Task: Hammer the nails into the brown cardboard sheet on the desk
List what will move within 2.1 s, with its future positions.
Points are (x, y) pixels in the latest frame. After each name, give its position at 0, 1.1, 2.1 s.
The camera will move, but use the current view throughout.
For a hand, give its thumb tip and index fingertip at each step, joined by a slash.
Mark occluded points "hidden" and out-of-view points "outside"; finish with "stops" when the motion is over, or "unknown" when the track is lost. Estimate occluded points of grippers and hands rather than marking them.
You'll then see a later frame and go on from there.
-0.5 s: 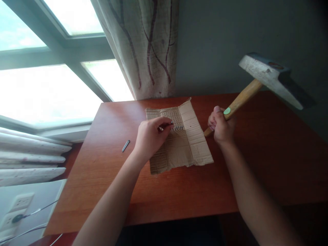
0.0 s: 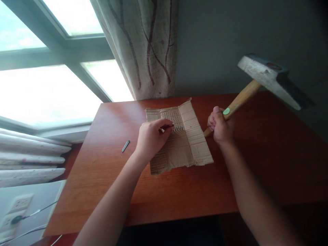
hammer with wooden handle: (250, 91) (201, 116) (196, 120)
right hand: (215, 107)/(218, 124) (220, 131)/(238, 141) (213, 135)/(232, 144)

